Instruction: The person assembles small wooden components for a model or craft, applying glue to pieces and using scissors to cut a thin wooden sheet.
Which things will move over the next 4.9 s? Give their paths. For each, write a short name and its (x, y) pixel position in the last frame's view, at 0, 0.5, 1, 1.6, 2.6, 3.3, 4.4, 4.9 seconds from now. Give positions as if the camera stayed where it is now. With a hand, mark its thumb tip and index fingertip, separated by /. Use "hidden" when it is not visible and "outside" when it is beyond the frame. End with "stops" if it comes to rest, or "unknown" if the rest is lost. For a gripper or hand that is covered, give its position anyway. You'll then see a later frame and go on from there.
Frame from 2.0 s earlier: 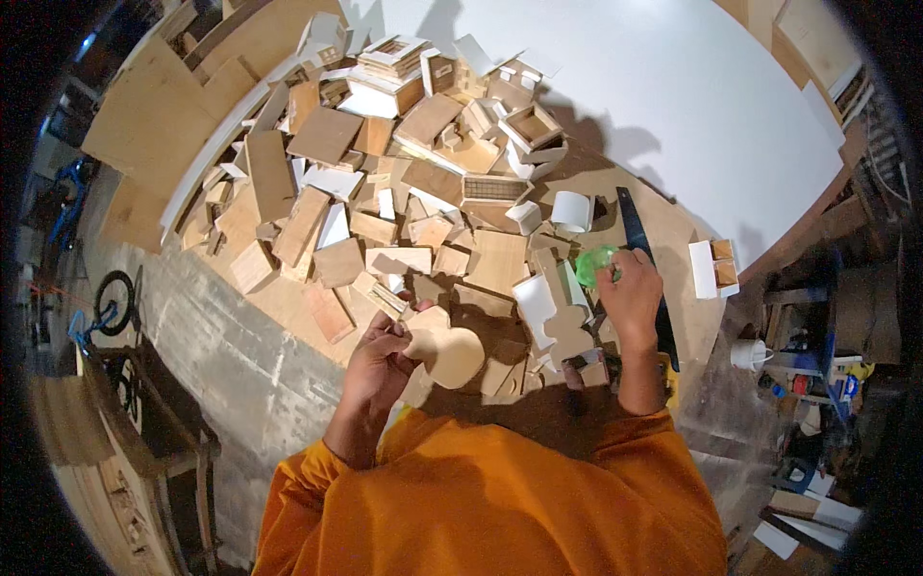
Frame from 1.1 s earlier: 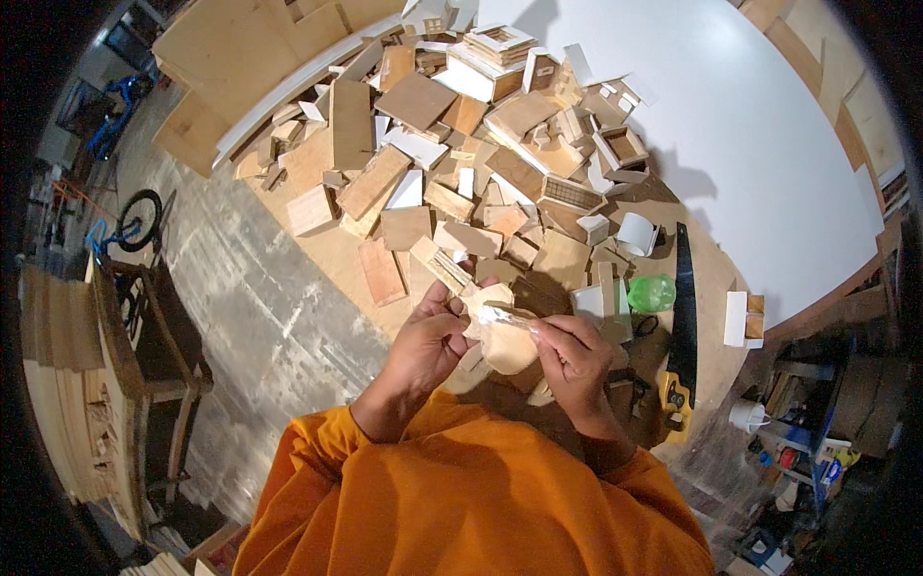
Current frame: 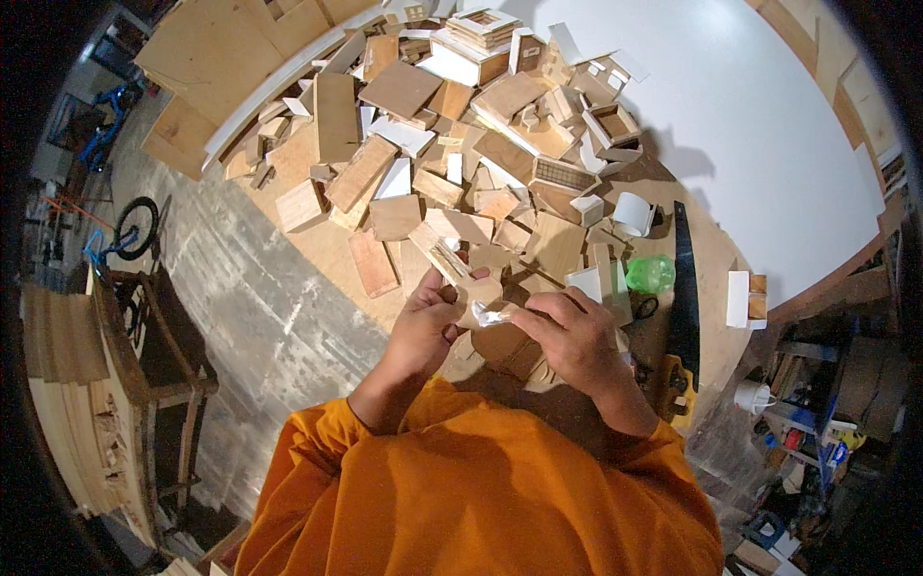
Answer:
guitar-shaped wooden model body: (476, 295) (467, 289) (462, 288) (466, 289) (439, 306) (425, 318) (420, 297) (431, 299)
wooden glue applicator stick: (499, 317) (509, 308) (520, 305) (516, 316) (664, 282) hidden hidden hidden
left hand: (464, 309)/(466, 257) (443, 300)/(441, 241) (436, 298)/(431, 241) (440, 296)/(434, 241) (417, 305)/(416, 253) (399, 312)/(412, 251) (391, 302)/(393, 250) (399, 304)/(404, 250)
right hand: (536, 330)/(519, 313) (537, 321)/(542, 309) (548, 320)/(551, 309) (544, 334)/(539, 327) (662, 284)/(672, 265) (559, 327)/(556, 299) (548, 311)/(554, 275) (545, 303)/(553, 275)

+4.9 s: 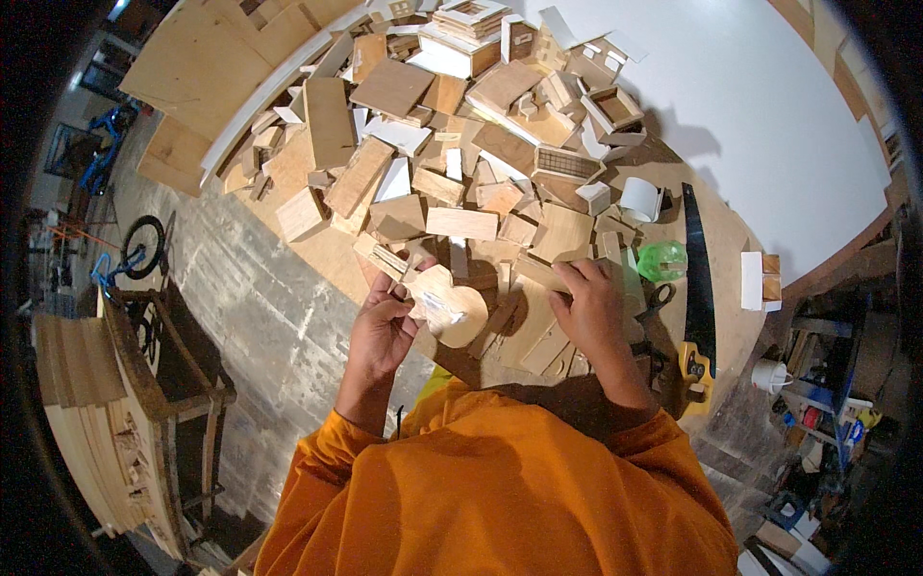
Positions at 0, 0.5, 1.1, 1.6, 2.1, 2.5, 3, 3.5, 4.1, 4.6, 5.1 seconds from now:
guitar-shaped wooden model body: (438, 300) (444, 291) (432, 296) (449, 295) (438, 283) (434, 285) (445, 294) (449, 292) (452, 291) (454, 293) (457, 310)
rectangular wooden block: (539, 274) (488, 295) (556, 237) (547, 234) (465, 296) (461, 296) (463, 300) (470, 302) (474, 301) (472, 305) (467, 318)
flat guitar-shaped plywood cutout: (620, 281) (620, 281) (620, 281) (620, 281) (620, 281) (620, 281) (620, 281) (620, 281) (620, 281) (620, 281) (622, 301)
left hand: (407, 308)/(408, 252) (424, 304)/(417, 249) (401, 310)/(395, 256) (420, 307)/(411, 249) (430, 304)/(421, 251) (437, 301)/(425, 248) (433, 296)/(425, 252) (436, 299)/(429, 254) (442, 300)/(434, 252) (438, 304)/(432, 263) (450, 316)/(469, 291)
right hand: (555, 296)/(562, 266) (503, 322)/(512, 288) (598, 273)/(605, 250) (550, 268)/(560, 237) (486, 322)/(487, 288) (480, 324)/(481, 289) (488, 311)/(497, 265) (489, 325)/(489, 297) (495, 322)/(495, 301) (487, 330)/(485, 311) (627, 313)/(647, 286)

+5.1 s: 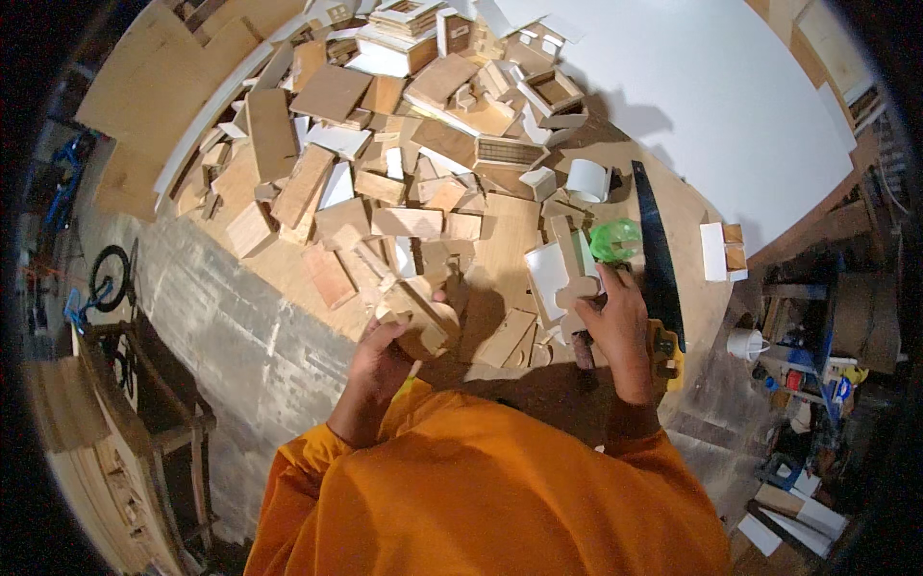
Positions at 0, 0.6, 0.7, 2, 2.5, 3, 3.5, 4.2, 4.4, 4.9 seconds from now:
guitar-shaped wooden model body: (410, 310) (425, 310) (430, 311) (446, 332) (447, 336) (436, 329) (460, 369) (462, 373) (454, 358) (409, 315)
rectangular wooden block: (420, 317) (433, 321) (438, 323) hidden hidden hidden hidden hidden hidden hidden
flat guitar-shaped plywood cutout: (577, 285) (575, 285) (574, 288) (428, 322) (430, 328) (415, 318) (439, 362) (450, 366) (442, 351) (383, 317)
left hand: (402, 316)/(421, 290) (397, 309)/(437, 288) (403, 308)/(441, 288) (444, 334)/(451, 309) (444, 346)/(458, 311) (429, 337)/(443, 301) (458, 379)/(471, 339) (472, 383)/(481, 350) (453, 362)/(473, 343) (373, 318)/(410, 292)
right hand: (586, 297)/(604, 267) (576, 300)/(593, 263) (574, 301)/(588, 275) (453, 298)/(454, 291) (463, 278)/(466, 253) (455, 352)/(456, 263) (472, 271)/(460, 226) (475, 276)/(465, 253) (458, 265)/(453, 246) (448, 289)/(432, 262)

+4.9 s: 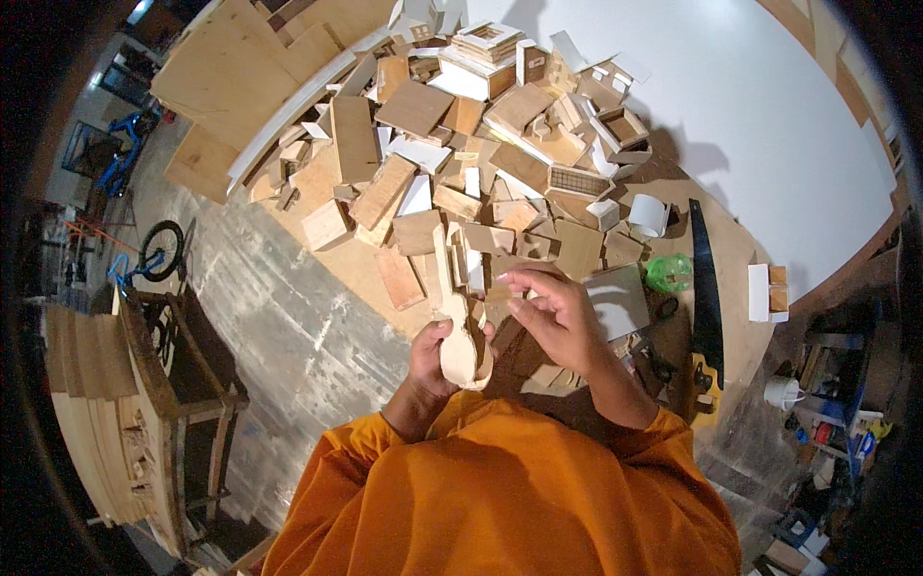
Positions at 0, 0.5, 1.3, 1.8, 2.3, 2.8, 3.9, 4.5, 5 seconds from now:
guitar-shaped wooden model body: (473, 324) (470, 306) (486, 359) (492, 318) (498, 315) (502, 346) (498, 317) (476, 304) (472, 309)
flat guitar-shaped plywood cutout: (456, 320) (452, 304) (465, 360) (487, 327) (492, 324) (498, 324) (492, 324) (466, 313) (473, 329)
left hand: (440, 323)/(476, 303) (447, 314)/(471, 285) (466, 384)/(494, 333) (485, 342)/(498, 323) (492, 334)/(501, 322) (507, 347)/(510, 318) (494, 330)/(502, 318) (460, 315)/(480, 310) (465, 326)/(473, 293)
right hand: (515, 302)/(502, 277) (498, 377)/(499, 290) (507, 423)/(495, 338) (508, 345)/(504, 304) (509, 338)/(505, 302) (517, 346)/(509, 310) (521, 321)/(516, 297) (491, 351)/(508, 308) (494, 355)/(501, 324)

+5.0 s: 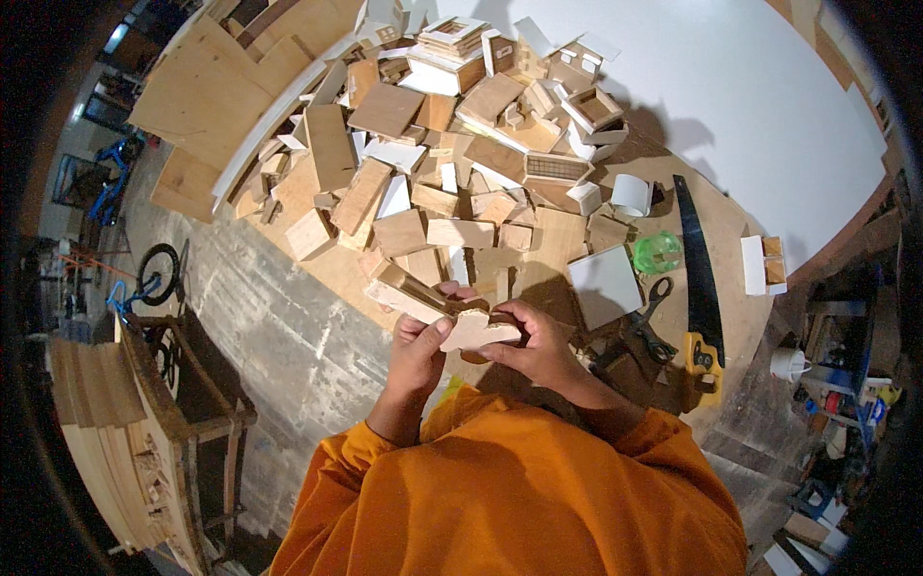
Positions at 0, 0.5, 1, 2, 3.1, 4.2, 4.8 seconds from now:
guitar-shaped wooden model body: (456, 305) (456, 305) (459, 301) (460, 302) (477, 314) (482, 320) (478, 327)
flat guitar-shaped plywood cutout: (459, 325) (457, 325) (462, 321) (458, 316) (475, 324) (569, 278) (569, 278)
left hand: (449, 323)/(455, 289) (436, 317)/(450, 285) (437, 307)/(449, 286) (422, 291)/(435, 281) (473, 331)/(473, 321) (470, 309)/(485, 300) (466, 316)/(485, 306)
right hand: (483, 350)/(487, 318) (484, 352)/(488, 320) (487, 352)/(490, 319) (488, 337)/(489, 320) (511, 343)/(514, 313) (540, 351)/(550, 323) (530, 356)/(538, 330)

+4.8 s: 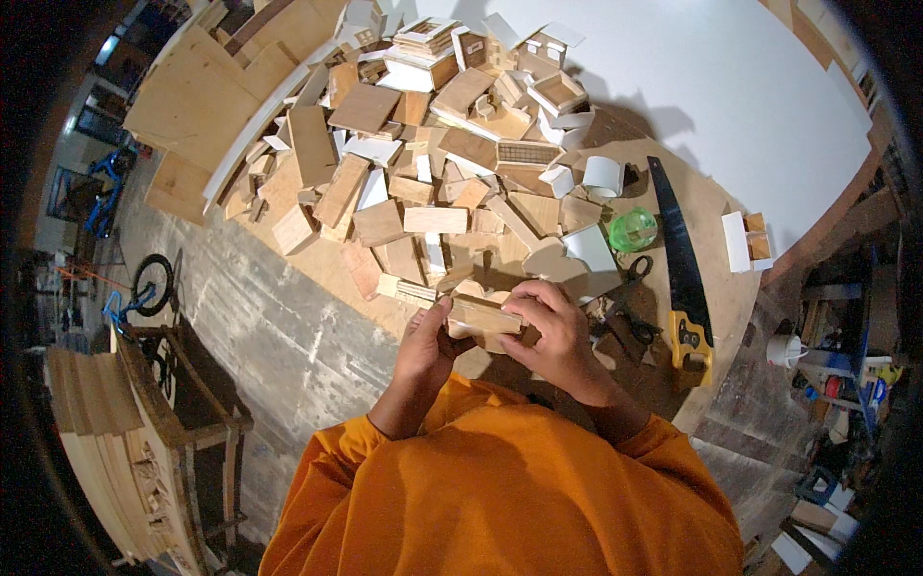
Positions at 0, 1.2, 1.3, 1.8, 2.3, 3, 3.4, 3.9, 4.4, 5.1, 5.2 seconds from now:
guitar-shaped wooden model body: (456, 310) (470, 309) (470, 306) (479, 310) (489, 305) (480, 305) (459, 302) (364, 319) (354, 324) (371, 320) (378, 318)
wooden glue applicator stick: hidden (637, 233) (639, 228) (640, 230) (537, 296) (515, 310) (649, 232) (656, 227) (644, 224) stops
rectangular wooden block: (485, 317) (482, 310) (481, 309) (491, 311) (501, 309) (495, 302) (474, 303) (375, 313) (363, 319) (383, 315) (390, 315)
left hand: (443, 298)/(463, 290) (450, 322)/(453, 301) (451, 323)/(452, 303) (460, 323)/(457, 305) (472, 319)/(476, 295) (460, 319)/(459, 297) (442, 321)/(438, 301) (354, 337)/(345, 319) (346, 344)/(337, 323) (362, 338)/(356, 317) (369, 336)/(363, 317)
right hand: (507, 336)/(513, 308) (647, 237)/(648, 225) (647, 235)/(647, 224) (654, 233)/(653, 224) (577, 297)/(566, 281) (562, 328)/(543, 316) (672, 252)/(668, 238) (677, 231)/(676, 225) (660, 223)/(658, 219) (659, 224)/(654, 217) (666, 223)/(663, 217)

